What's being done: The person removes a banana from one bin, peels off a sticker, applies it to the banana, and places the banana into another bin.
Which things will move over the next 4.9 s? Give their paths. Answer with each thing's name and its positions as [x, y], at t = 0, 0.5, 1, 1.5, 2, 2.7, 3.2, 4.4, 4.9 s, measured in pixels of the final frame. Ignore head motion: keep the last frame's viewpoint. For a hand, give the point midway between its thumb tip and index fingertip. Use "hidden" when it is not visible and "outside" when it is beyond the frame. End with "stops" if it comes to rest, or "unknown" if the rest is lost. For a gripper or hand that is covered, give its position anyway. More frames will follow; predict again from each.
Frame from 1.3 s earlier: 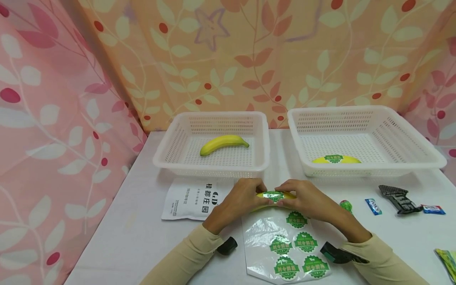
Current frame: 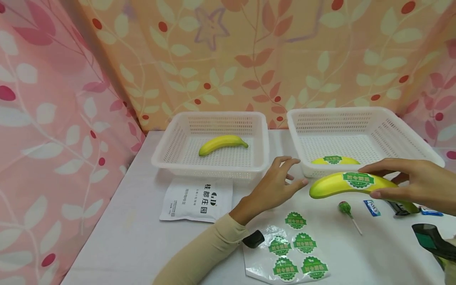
yellow banana: [362, 184] [363, 171] [350, 136] [341, 141] [336, 149] [330, 151] stops
round green sticker: [358, 180] [363, 168] [348, 132] [335, 137] [328, 146] stops
left hand: [305, 172] [308, 156] [307, 156] [306, 156] [307, 156] [306, 156] [306, 156] [306, 175] [232, 152]
right hand: [364, 183] [370, 172] [354, 137] [344, 142] [337, 149] [336, 145] [324, 151] [317, 169] [316, 168]

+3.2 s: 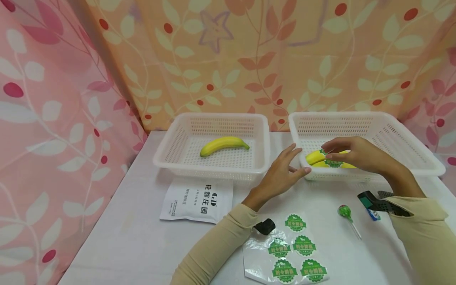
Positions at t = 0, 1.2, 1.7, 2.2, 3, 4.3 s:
left hand: [307, 159] [307, 177] [233, 153] [176, 141] [165, 150] [165, 151]
right hand: [325, 154] [318, 172] [317, 171] [318, 171] [318, 171] [247, 140]

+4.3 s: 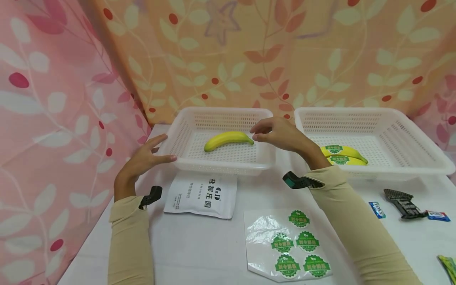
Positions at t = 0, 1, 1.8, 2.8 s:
yellow banana: [229, 138] [227, 138] [223, 146] [233, 132]
right hand: [252, 136] [235, 133] [231, 144] [247, 135]

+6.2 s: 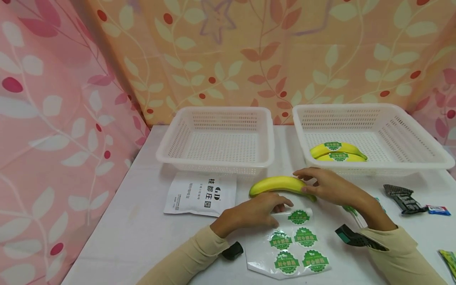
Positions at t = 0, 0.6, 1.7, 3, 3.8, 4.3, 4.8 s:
yellow banana: [282, 184] [282, 184] [282, 184] [282, 184] [287, 188] [288, 196] [288, 194]
round green sticker: [299, 216] [295, 208] [293, 202] [286, 192] [283, 185] [280, 190] [279, 192]
left hand: [285, 217] [285, 211] [287, 206] [282, 186] [280, 186] [279, 191] [277, 190]
right hand: [296, 185] [297, 204] [298, 206] [290, 192] [289, 184] [286, 189] [279, 195]

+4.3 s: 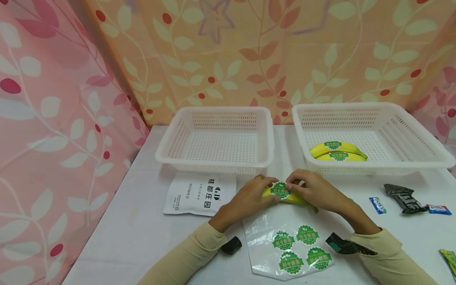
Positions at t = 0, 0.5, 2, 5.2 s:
left hand: [279, 191] [277, 190] [276, 194] [313, 148]
right hand: [286, 189] [278, 195] [290, 199] unknown

